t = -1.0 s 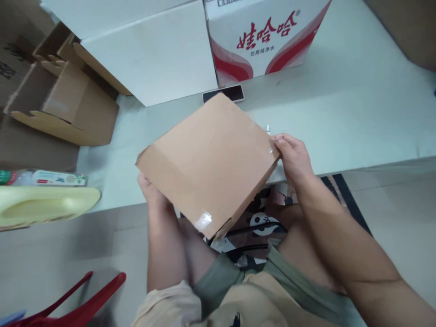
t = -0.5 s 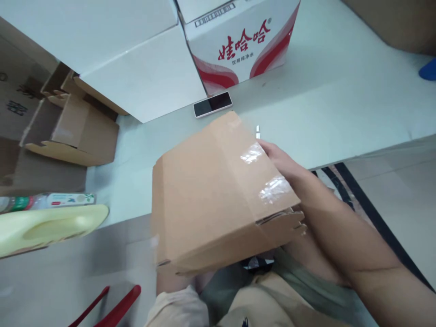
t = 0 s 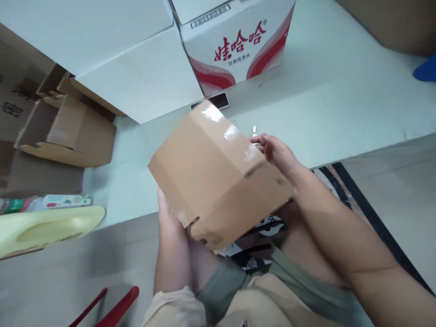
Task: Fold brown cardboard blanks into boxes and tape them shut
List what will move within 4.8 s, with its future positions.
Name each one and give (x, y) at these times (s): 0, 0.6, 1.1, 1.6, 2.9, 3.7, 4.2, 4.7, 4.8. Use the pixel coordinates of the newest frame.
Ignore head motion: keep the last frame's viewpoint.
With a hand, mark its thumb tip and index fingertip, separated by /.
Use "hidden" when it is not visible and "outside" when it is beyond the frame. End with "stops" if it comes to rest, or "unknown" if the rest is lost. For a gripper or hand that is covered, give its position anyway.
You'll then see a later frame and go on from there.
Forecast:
brown cardboard box: (218, 177) (201, 142) (220, 138) (367, 10) hidden hidden hidden hidden hidden
left hand: (169, 171)/(178, 173) (156, 158)/(162, 154) (157, 163)/(169, 158) (164, 155)/(170, 155) (152, 161)/(163, 158) (163, 155)/(175, 152) (155, 159)/(161, 161) (133, 176)/(130, 179) (132, 178)/(129, 181)
right hand: (256, 132)/(249, 144) (243, 148)/(249, 151) (262, 142)/(263, 147) (370, 35)/(391, 47) (281, 138)/(278, 128) (276, 132)/(278, 127) (279, 140)/(277, 132) (165, 140)/(162, 137) (132, 149)/(122, 144)

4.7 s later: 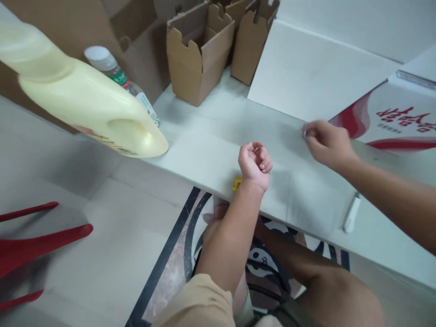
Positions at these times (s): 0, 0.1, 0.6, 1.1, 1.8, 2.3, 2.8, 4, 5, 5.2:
brown cardboard box: (199, 56) (199, 56) (207, 59) (322, 151) (348, 187) (329, 185) (372, 164) (342, 179) (347, 180) (347, 179)
white utility knife: (352, 213) (352, 213) (352, 213) (352, 213) hidden hidden hidden (357, 204) outside outside
left hand: (251, 144)/(260, 147) (249, 145)/(256, 148) (242, 144)/(246, 146) (251, 139)/(249, 132) (333, 152)/(323, 151) (307, 143)/(304, 142) (308, 157)/(307, 181) (347, 181)/(349, 176) (356, 191)/(362, 179) (356, 191)/(359, 179)
right hand: (310, 139)/(302, 133) (268, 119)/(259, 106) (224, 85)/(223, 75) (378, 167)/(370, 151) (384, 205)/(384, 199) (380, 217)/(390, 202) (400, 242)/(417, 207) (348, 210)/(353, 199) outside/(435, 258) outside/(424, 257)

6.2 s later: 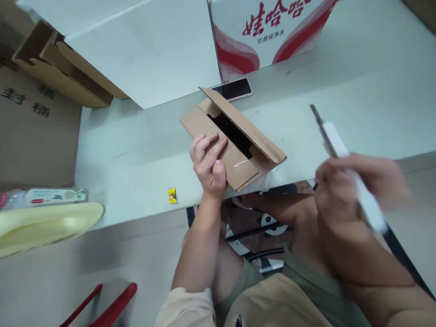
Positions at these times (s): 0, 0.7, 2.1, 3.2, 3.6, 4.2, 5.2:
brown cardboard box: (233, 138) (223, 128) (259, 145) (271, 214) (267, 173) (261, 110) outside
white utility knife: (285, 164) (290, 135) hidden (291, 147) stops
left hand: (217, 160)/(226, 140) (169, 150)/(184, 146) unknown

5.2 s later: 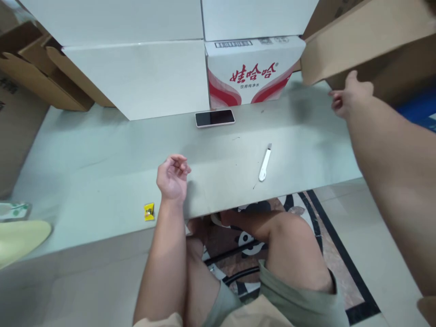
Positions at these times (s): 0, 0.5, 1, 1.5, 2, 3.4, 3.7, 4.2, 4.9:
brown cardboard box: (364, 38) (300, 81) stops
brown cardboard box: (80, 80) (80, 80) (80, 80) (80, 80) (90, 85) (63, 107) (57, 120) (117, 142) (217, 156)
brown cardboard box: (44, 73) (44, 73) (44, 73) (44, 73) (44, 73) (14, 108) (6, 136) (53, 159) (53, 159)
left hand: (169, 159)/(182, 160) (172, 157)/(186, 163) (124, 177)/(145, 176) (48, 208)/(73, 201) (28, 211)/(57, 214) (24, 218)/(28, 224) (14, 227)/(27, 233) (5, 231)/(41, 234) (133, 189)/(169, 155)
right hand: (350, 80)/(338, 84) (285, 142)/(285, 134) unknown

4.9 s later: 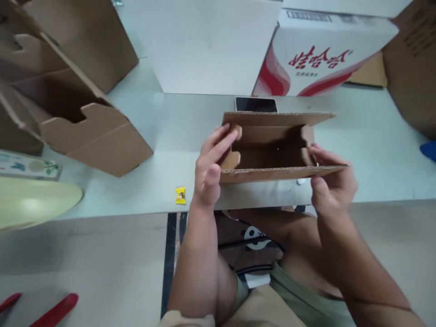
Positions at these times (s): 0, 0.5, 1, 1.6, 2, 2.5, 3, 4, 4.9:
brown cardboard box: (276, 147) (292, 146) (298, 153) (304, 175) (311, 178) (311, 176) (312, 177) (313, 181) (318, 163)
left hand: (214, 169)/(240, 137) (262, 149)/(265, 143) (270, 162)/(261, 151) (275, 189)/(268, 177) (291, 197)/(276, 179) (290, 195)/(271, 172) (290, 197)/(273, 179) (301, 199)/(297, 182) unknown
right hand: (306, 180)/(316, 155) (325, 177)/(357, 153) (338, 177)/(321, 164) (348, 196)/(338, 180) (349, 199)/(340, 182) (352, 199)/(341, 182) (351, 202)/(343, 185) (354, 205)/(338, 187) (353, 216)/(343, 188)

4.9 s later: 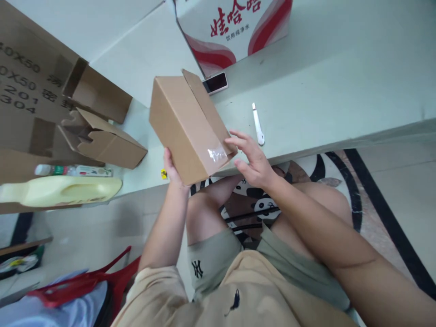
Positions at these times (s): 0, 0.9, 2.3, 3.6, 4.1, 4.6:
brown cardboard box: (191, 127) (214, 142) (223, 126) (218, 125) (218, 132) (217, 139)
white utility knife: (258, 124) (257, 127) (260, 153) (284, 123) (280, 123) (280, 123)
right hand: (234, 160)/(226, 140) (250, 140)/(249, 128) (263, 160)/(253, 152) (266, 140)/(268, 127) (243, 150)/(239, 146) (235, 170)/(234, 141)

